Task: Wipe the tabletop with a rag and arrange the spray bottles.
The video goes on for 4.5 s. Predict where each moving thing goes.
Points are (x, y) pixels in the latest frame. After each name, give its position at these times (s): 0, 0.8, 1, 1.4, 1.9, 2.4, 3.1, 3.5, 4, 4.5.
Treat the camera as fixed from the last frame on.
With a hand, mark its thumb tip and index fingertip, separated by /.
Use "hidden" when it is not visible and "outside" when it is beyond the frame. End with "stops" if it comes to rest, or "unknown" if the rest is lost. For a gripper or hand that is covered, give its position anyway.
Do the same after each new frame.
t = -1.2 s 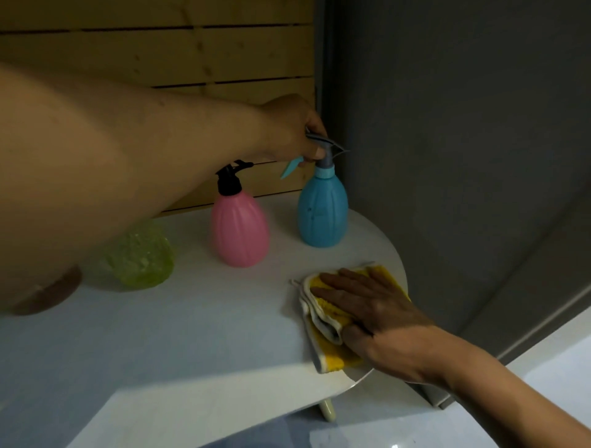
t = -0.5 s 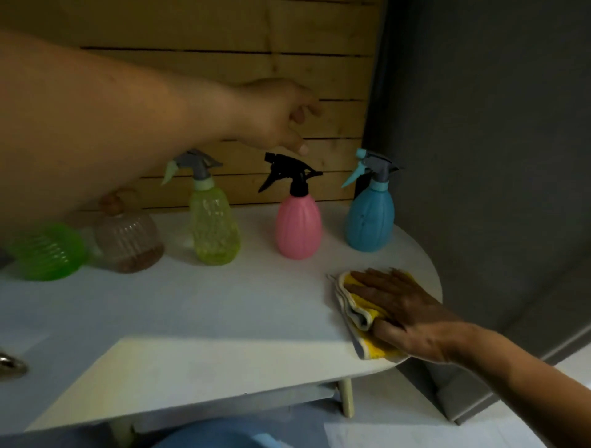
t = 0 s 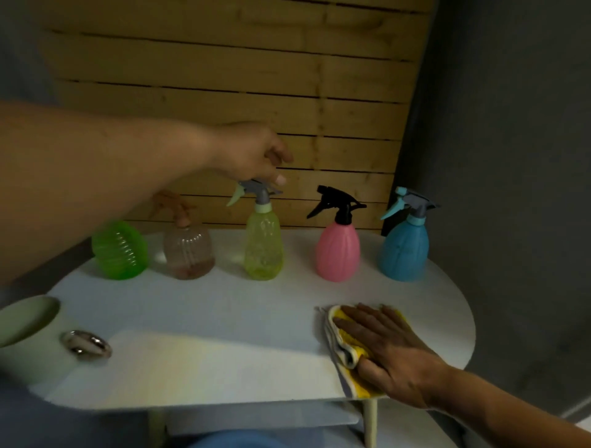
yellow rag with white trim: (360, 347) (266, 349) (259, 341) (224, 334) (113, 324) (43, 348) (187, 369) (209, 374) (212, 373) (227, 366)
pale green mug with gold ring handle: (33, 340) (33, 340) (33, 340) (48, 308) outside outside (51, 330) (67, 335) (64, 337) (44, 330)
left hand: (287, 181)/(292, 160) (5, 375)/(80, 263) (6, 390)/(85, 276) (19, 327)/(61, 264) outside/(3, 208) outside/(18, 225) (22, 352)/(68, 284) (43, 360)/(85, 288) (37, 369)/(81, 290) (187, 321)/(200, 305)
right hand: (358, 358)/(335, 314) (254, 357)/(253, 310) (243, 350)/(245, 306) (205, 344)/(212, 299) (86, 330)/(107, 295) (1, 382)/(18, 322) (190, 419)/(156, 345) (200, 414)/(189, 338) (199, 412)/(190, 339) (207, 354)/(205, 325)

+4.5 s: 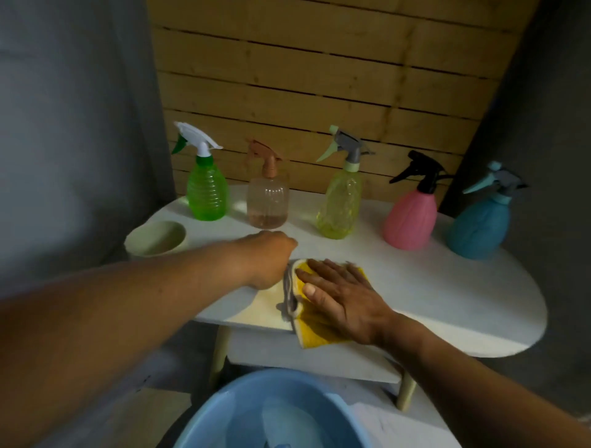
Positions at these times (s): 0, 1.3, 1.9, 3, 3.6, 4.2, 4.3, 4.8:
yellow rag with white trim: (319, 303) (422, 304) (421, 302) (428, 313) (392, 226) (362, 302) (357, 316) (363, 304)
left hand: (280, 260)/(287, 250) (313, 300)/(302, 253) (312, 299)/(299, 254) (415, 314)/(404, 237) (410, 206)/(403, 191) (319, 313)/(332, 298) (324, 348)/(321, 322) (347, 289)/(361, 256)
right hand: (307, 288)/(297, 266) (396, 302)/(390, 275) (389, 309)/(399, 267) (442, 289)/(451, 284) (418, 246)/(425, 225) (409, 314)/(385, 302) (403, 339)/(381, 322) (398, 289)/(393, 268)

